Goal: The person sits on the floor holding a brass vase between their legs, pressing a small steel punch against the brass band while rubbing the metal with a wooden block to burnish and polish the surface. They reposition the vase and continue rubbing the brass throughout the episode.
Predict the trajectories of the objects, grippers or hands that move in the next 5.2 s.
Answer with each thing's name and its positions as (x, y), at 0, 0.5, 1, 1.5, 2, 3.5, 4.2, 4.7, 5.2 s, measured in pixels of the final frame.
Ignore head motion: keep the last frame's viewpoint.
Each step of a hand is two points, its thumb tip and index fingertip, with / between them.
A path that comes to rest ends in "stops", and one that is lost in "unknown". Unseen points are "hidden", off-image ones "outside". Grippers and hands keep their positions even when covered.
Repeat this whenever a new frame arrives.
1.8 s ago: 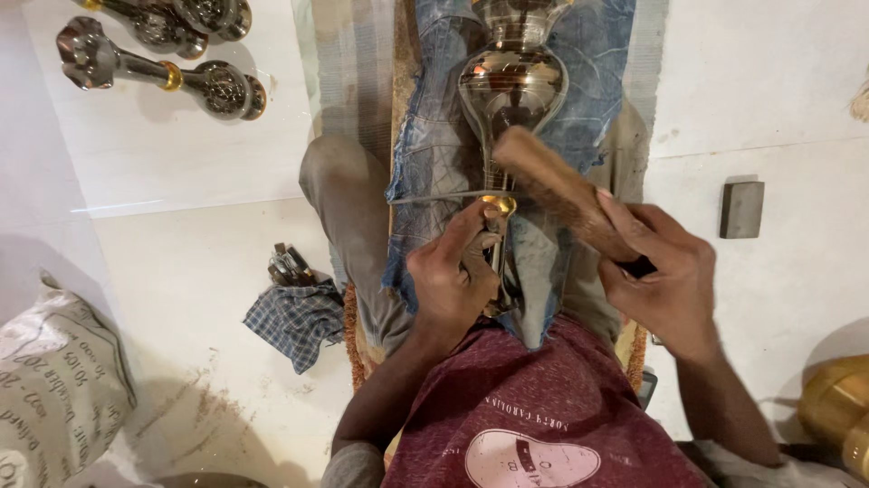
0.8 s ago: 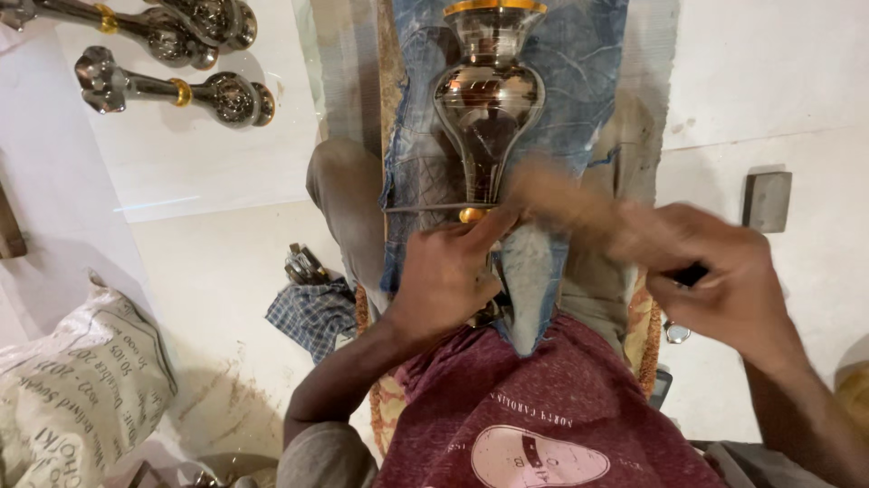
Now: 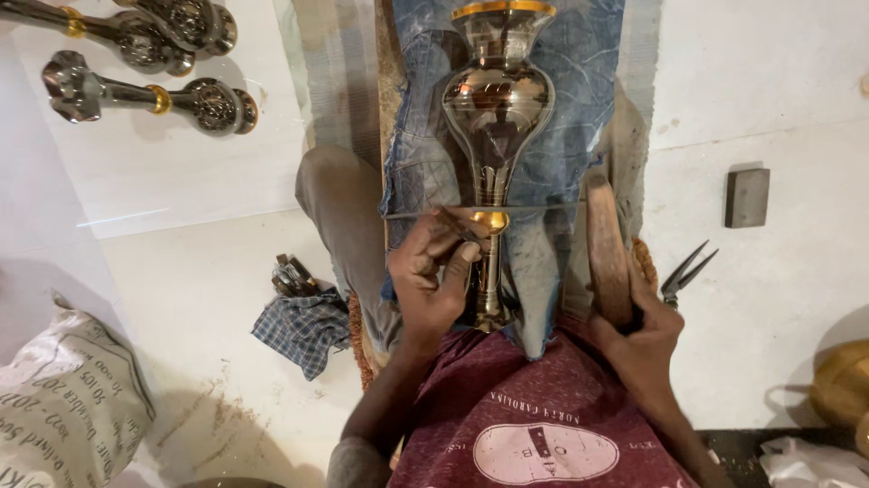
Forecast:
wooden striking block: (608, 255) (570, 201) (555, 193) (587, 223) (585, 230) (606, 272) (603, 218) (586, 242) (603, 242)
small steel punch: (459, 226) (466, 232) (458, 238) (467, 246) (474, 254) (466, 230) hidden hidden (479, 261)
left hand: (474, 240)/(470, 211) (453, 250)/(458, 204) (456, 267)/(445, 218) (460, 263)/(466, 233) (467, 275)/(464, 237) (478, 245)/(471, 247) (462, 273)/(465, 231) (465, 274)/(467, 252) (473, 292)/(469, 254)
right hand: (594, 314)/(615, 259) (655, 246)/(594, 179) (645, 238)/(521, 162) (687, 262)/(540, 211) (621, 275)/(574, 211) (594, 330)/(618, 273) (678, 246)/(590, 190) (689, 283)/(569, 226) (669, 287)/(608, 228)

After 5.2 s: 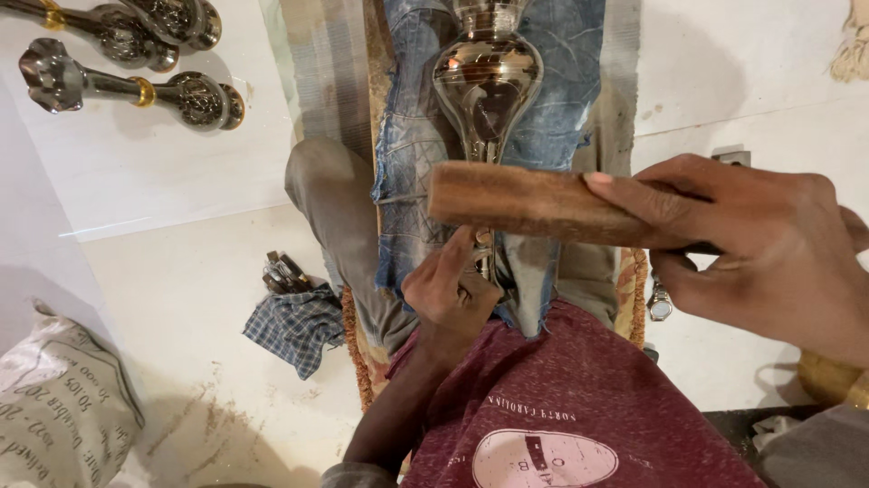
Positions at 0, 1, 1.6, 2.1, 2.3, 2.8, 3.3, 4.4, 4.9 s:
wooden striking block: (597, 210) (623, 239) (576, 333) (501, 349) (509, 356) (539, 185) (510, 164) (570, 215) (604, 208)
small steel punch: (475, 239) (532, 226) (455, 208) (423, 223) (440, 226) (456, 231) (452, 244) hidden (493, 250)
left hand: (470, 271)/(465, 230) (519, 277)/(540, 217) (454, 206)/(464, 203) (443, 232)/(432, 214) (458, 243)/(449, 216) (455, 248)/(467, 226) (453, 258)/(458, 256) (458, 267)/(468, 247) (477, 294)/(493, 236)
right hand: (663, 252)/(602, 194) (629, 301)/(624, 234) (561, 341)/(563, 290) (497, 322)/(484, 303) (514, 327)/(507, 298) (597, 221)/(542, 159) (604, 202)/(487, 143) (649, 233)/(541, 191) (648, 274)/(621, 185)

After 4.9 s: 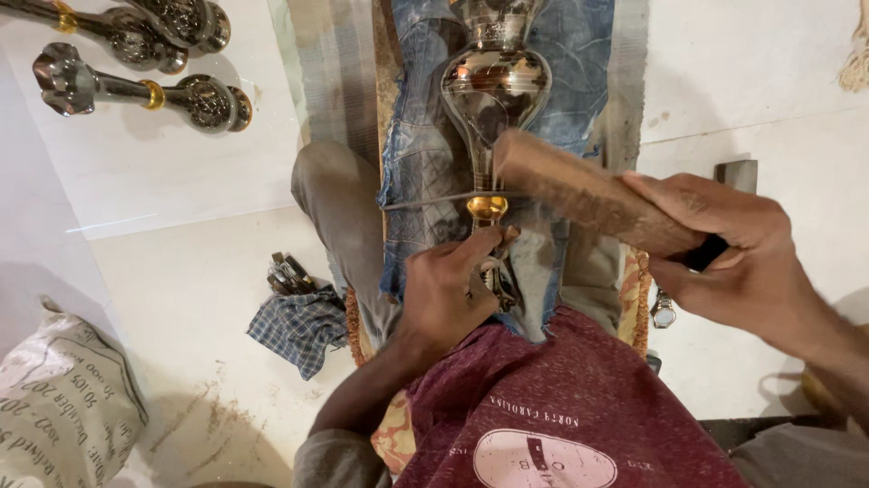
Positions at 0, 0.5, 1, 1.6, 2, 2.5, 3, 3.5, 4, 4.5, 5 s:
wooden striking block: (611, 203) (626, 261) (572, 178) (537, 161) (525, 336) (507, 345) (498, 367) (717, 301) (587, 186) (603, 209) (638, 268)
small steel punch: (500, 244) (486, 248) (474, 239) (474, 238) (418, 232) (434, 227) (431, 228) (481, 218) (488, 221) (505, 226) (521, 243)
left hand: (483, 286)/(500, 230) (468, 261)/(498, 245) (462, 250)/(474, 241) (464, 264)/(474, 246) (437, 238)/(421, 217) (454, 235)/(440, 214) (446, 229)/(435, 215) (472, 231)/(484, 206) (469, 239)/(480, 193) (483, 266)/(503, 206) (490, 271)/(532, 229)
right hand: (653, 270)/(629, 181) (625, 307)/(646, 242) (600, 244)/(594, 167) (618, 186)/(516, 165) (547, 322)/(524, 293) (501, 306)/(503, 295) (499, 328)/(495, 317) (621, 309)/(611, 298) (651, 232)/(627, 170) (652, 264)/(651, 196) (640, 299)/(669, 252)

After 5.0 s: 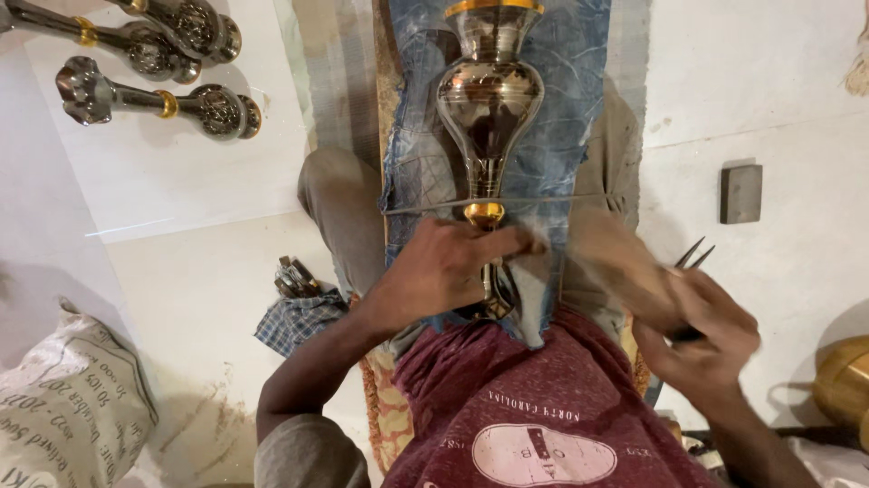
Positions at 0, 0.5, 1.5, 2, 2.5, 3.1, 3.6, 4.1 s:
wooden striking block: (635, 277) (614, 239) (546, 181) (576, 183) (652, 237) (624, 253) (611, 217) (537, 149)
small steel punch: (517, 251) (490, 226) (465, 234) (484, 234) (520, 245) (486, 230) (492, 232) (476, 231)
left hand: (487, 279)/(528, 237) (471, 236)/(496, 210) (459, 246)/(463, 237) (467, 253)/(477, 212) (485, 267)/(526, 234) (468, 241)/(491, 214) (483, 252)/(507, 222) (467, 258)/(473, 224)
right hand: (638, 308)/(666, 261) (605, 302)/(630, 238) (641, 198)/(537, 155) (668, 229)/(600, 174) (661, 299)/(676, 225) (618, 315)/(640, 251) (688, 265)/(636, 200) (624, 202)/(544, 142)

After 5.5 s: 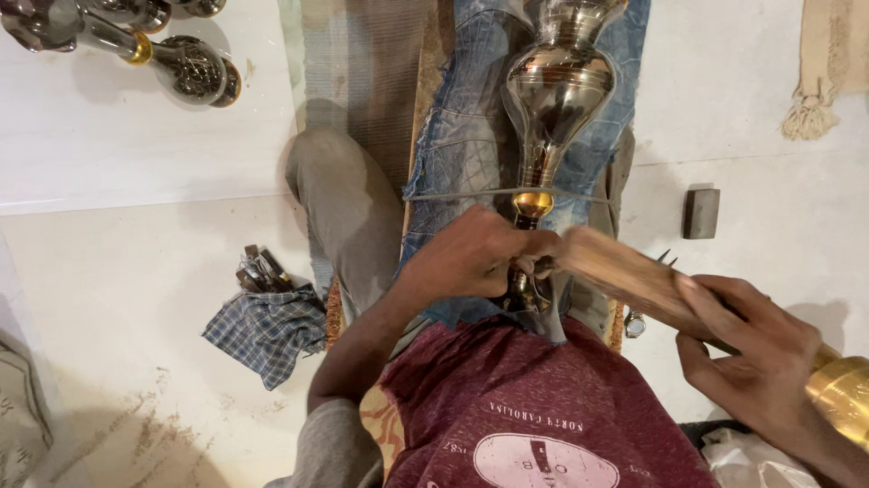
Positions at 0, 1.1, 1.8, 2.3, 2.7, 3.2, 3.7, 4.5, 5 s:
wooden striking block: (652, 289) (610, 174) (579, 180) (593, 164) (662, 198) (635, 214) (534, 345) (634, 252) (618, 256)
small steel punch: (540, 253) (525, 226) (499, 231) (514, 228) (533, 232) (513, 237) (484, 234) (513, 198) (538, 212)
left hand: (525, 266)/(568, 240) (498, 255)/(524, 219) (490, 246)/(504, 223) (492, 242)/(521, 220) (504, 246)/(535, 227) (495, 262)/(518, 227) (504, 247)/(494, 226) (518, 215)/(525, 198) (505, 233)/(546, 196)
right hand: (685, 328)/(680, 273) (688, 227)/(620, 138) (660, 194)/(567, 147) (666, 212)/(587, 129) (693, 277)/(673, 180) (710, 253)/(644, 185) (543, 339)/(548, 303) (582, 294)/(587, 267) (598, 302)/(621, 254)

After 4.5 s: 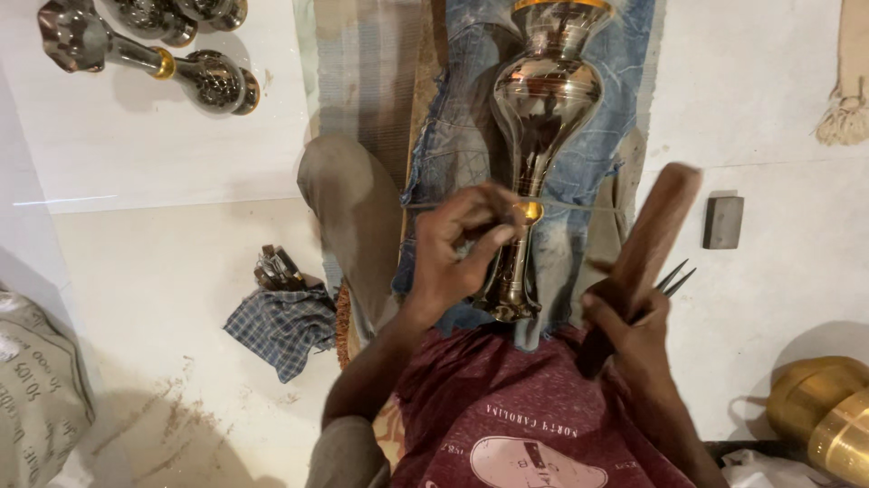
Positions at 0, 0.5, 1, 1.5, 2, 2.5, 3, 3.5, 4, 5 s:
wooden striking block: (641, 264) (625, 268) (698, 229) (618, 181) (596, 172) (634, 251) (665, 307) (645, 322) (636, 181) (603, 181)
small steel punch: (505, 210) (536, 223) (545, 228) (503, 216) (530, 222) (534, 221) (558, 251) (548, 265) (508, 223) (535, 225)
left hand: (510, 227)/(517, 211) (503, 243)/(543, 207) (504, 236)/(549, 216) (485, 235)/(501, 209) (508, 232)/(537, 208) (495, 259)/(539, 206) (519, 245)/(585, 245) (515, 241)/(559, 262) (489, 226)/(508, 221) (503, 250)/(538, 215)
right hand: (585, 305)/(593, 278) (602, 314)/(628, 266) (693, 296)/(708, 222) (704, 225)/(636, 164) (606, 251)/(612, 178) (671, 307)/(675, 246) (641, 340)/(678, 304) (655, 344)/(671, 324) (694, 267)/(662, 164) (645, 248)/(631, 174)

